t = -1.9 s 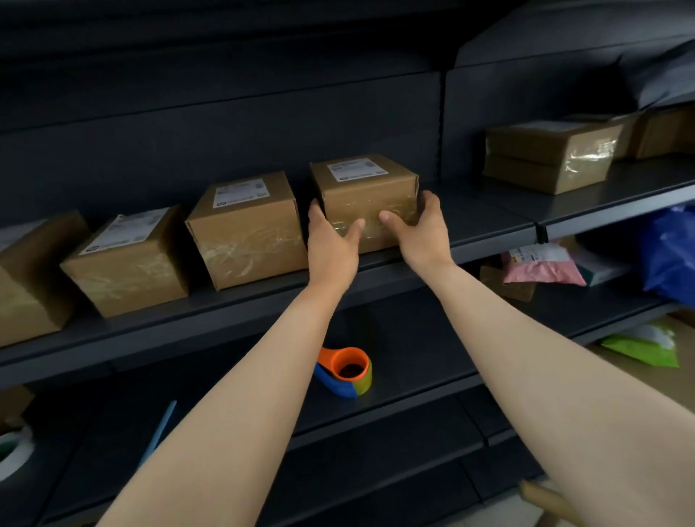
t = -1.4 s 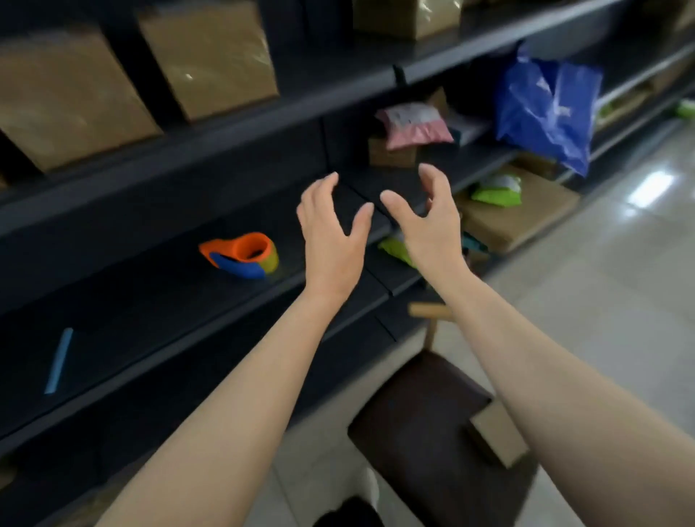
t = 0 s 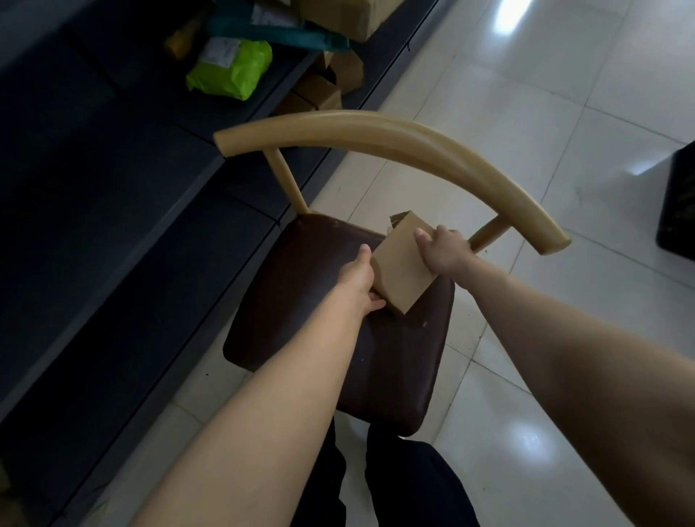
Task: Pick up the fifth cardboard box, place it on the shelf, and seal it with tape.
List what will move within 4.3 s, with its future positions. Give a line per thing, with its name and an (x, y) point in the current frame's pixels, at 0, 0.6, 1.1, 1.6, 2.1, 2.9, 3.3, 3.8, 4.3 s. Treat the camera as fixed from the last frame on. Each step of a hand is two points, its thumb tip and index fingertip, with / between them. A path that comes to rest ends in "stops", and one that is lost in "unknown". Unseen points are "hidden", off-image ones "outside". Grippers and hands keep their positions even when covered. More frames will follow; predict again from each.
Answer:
small cardboard box with white label: (405, 263) (110, 163) hidden hidden hidden outside outside outside outside
left hand: (370, 244)/(371, 262) (68, 156)/(114, 212) unknown
right hand: (417, 225)/(435, 233) (216, 109)/(299, 107) unknown

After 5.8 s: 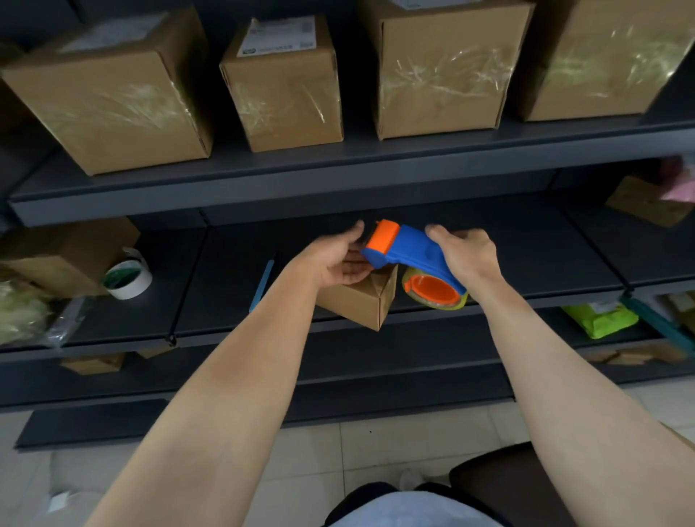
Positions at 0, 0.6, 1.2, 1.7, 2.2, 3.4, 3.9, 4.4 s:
small cardboard box with white label: (361, 296) (354, 284) (359, 284) (353, 281) (354, 275) (355, 274) (386, 265) (382, 268)
orange and blue tape dispenser: (420, 264) (459, 292) (455, 302) (445, 309) (449, 314) (426, 317) (448, 295) (449, 252)
left hand: (367, 226)/(373, 250) (342, 247)/(328, 247) (342, 255)/(326, 251) (382, 257)/(361, 253) (382, 263)/(358, 240) (390, 282)/(366, 241) (360, 281)/(388, 259) (367, 263)/(354, 274)
right hand: (427, 224)/(435, 252) (444, 261)/(473, 287) (437, 276)/(467, 296) (429, 280)/(460, 289) (444, 288)/(466, 311) (418, 313)/(424, 309) (451, 270)/(476, 290) (459, 236)/(475, 267)

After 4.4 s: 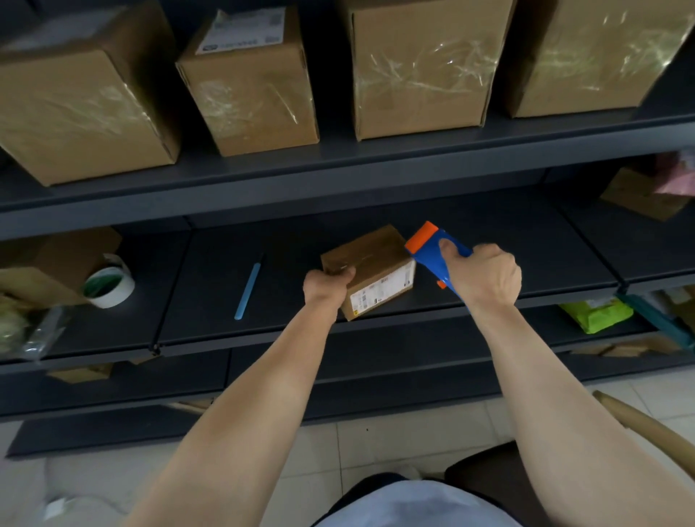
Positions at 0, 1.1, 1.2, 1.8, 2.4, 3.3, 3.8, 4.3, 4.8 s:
small cardboard box with white label: (369, 272) (374, 300) (374, 300) (366, 285) (368, 283) (354, 278) (347, 276) (345, 264) (339, 272)
orange and blue tape dispenser: (438, 254) (418, 260) (419, 261) (462, 297) (457, 301) (476, 338) (424, 329) (427, 278) (397, 276)
left hand: (354, 266)/(342, 277) (371, 227)/(375, 243) (370, 236)/(371, 243) (326, 247)/(322, 258) (329, 243)/(330, 254) (366, 255)/(328, 231) (394, 281)/(352, 263) (335, 227)/(334, 248) (325, 243)/(328, 232)
right hand: (447, 237)/(465, 269) (414, 230)/(434, 257) (414, 232)/(434, 258) (444, 270)/(473, 282) (438, 278)/(468, 294) (461, 314)/(480, 330) (410, 304)/(438, 318) (399, 248)/(441, 257) (373, 245)/(411, 265)

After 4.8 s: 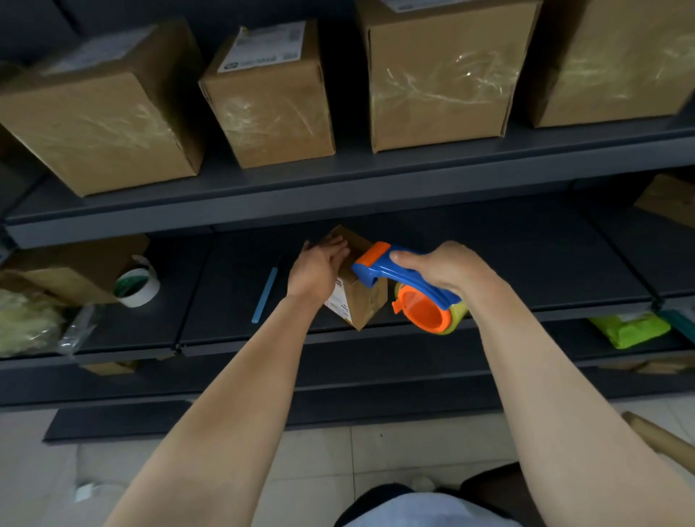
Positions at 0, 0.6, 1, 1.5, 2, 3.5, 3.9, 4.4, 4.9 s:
small cardboard box with white label: (354, 280) (351, 276) (346, 271) (343, 281) (353, 282) (361, 280) (364, 276) (367, 269) (351, 269)
orange and blue tape dispenser: (412, 287) (412, 323) (404, 313) (381, 284) (412, 295) (414, 285) (432, 319) (431, 314) (444, 317)
left hand: (340, 251)/(344, 240) (371, 249)/(347, 239) (366, 256)/(343, 239) (338, 251)/(330, 263) (341, 250)/(331, 260) (355, 237)/(346, 256) (354, 237)/(332, 233) (396, 270)/(358, 233) (373, 250)/(342, 221)
right hand: (388, 255)/(427, 276) (397, 293)/(429, 323) (390, 285)/(423, 313) (358, 254)/(397, 269) (389, 265)/(423, 286) (392, 248)/(430, 267) (412, 290)/(444, 318) (410, 281)/(443, 306) (427, 288)/(460, 319)

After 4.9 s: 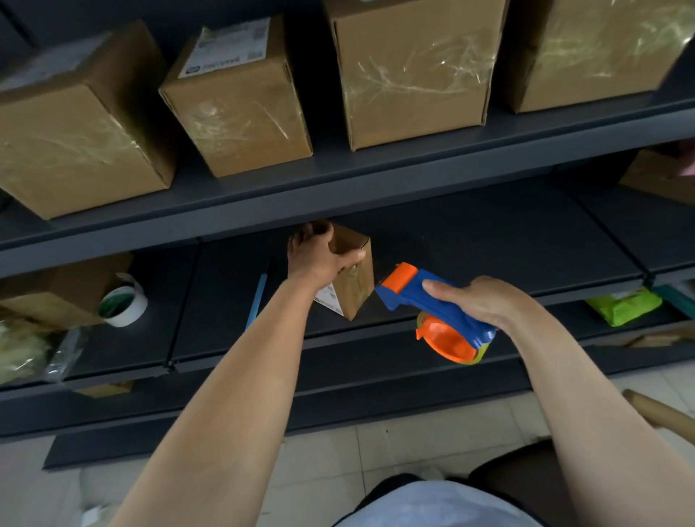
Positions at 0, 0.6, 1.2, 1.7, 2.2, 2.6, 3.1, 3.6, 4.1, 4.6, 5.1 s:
small cardboard box with white label: (342, 269) (338, 270) (339, 269) (335, 269) (346, 274) (337, 296) (337, 291) (337, 293) (337, 297) (330, 282) (338, 292)
orange and blue tape dispenser: (439, 312) (401, 316) (434, 286) (450, 280) stops
left hand: (362, 249)/(329, 221) (363, 267)/(320, 220) (357, 261)/(320, 220) (356, 259)/(318, 223) (326, 262)/(316, 260) (316, 274)/(306, 294) (315, 267)/(309, 287) (321, 271)/(303, 282) (308, 264)/(303, 287) (261, 264)/(283, 282) (298, 266)/(316, 284)
right hand: (420, 284)/(455, 312) (382, 284)/(416, 303) (417, 299)/(435, 280) (360, 262)/(386, 252) (339, 262)/(390, 254) (336, 273)/(372, 267) (349, 266)/(361, 277) (356, 263)/(365, 277) (360, 263)/(366, 283) (364, 261)/(357, 278) (382, 290)/(375, 300)

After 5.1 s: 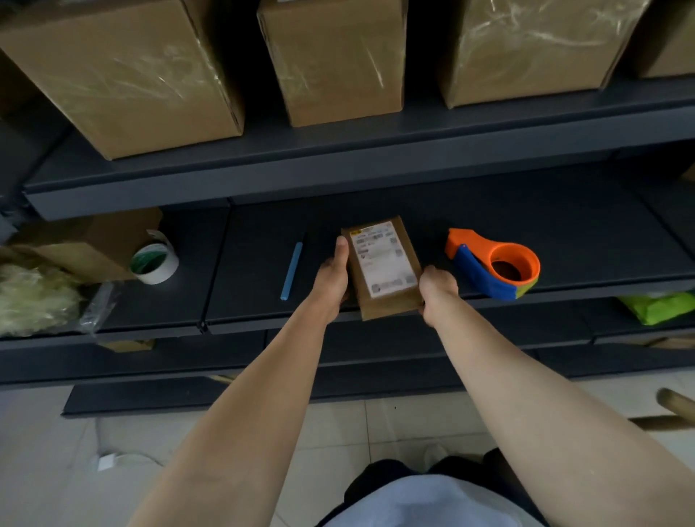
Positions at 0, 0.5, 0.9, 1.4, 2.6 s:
small cardboard box with white label: (382, 266) (377, 282) (381, 276) (480, 283) outside
left hand: (347, 236)/(359, 257) (391, 311)/(349, 269) (392, 326)/(364, 273) (492, 329)/(438, 267) outside
right hand: (428, 268)/(417, 278) (397, 339)/(392, 281) (385, 305)/(406, 277) (492, 306)/(495, 278) outside

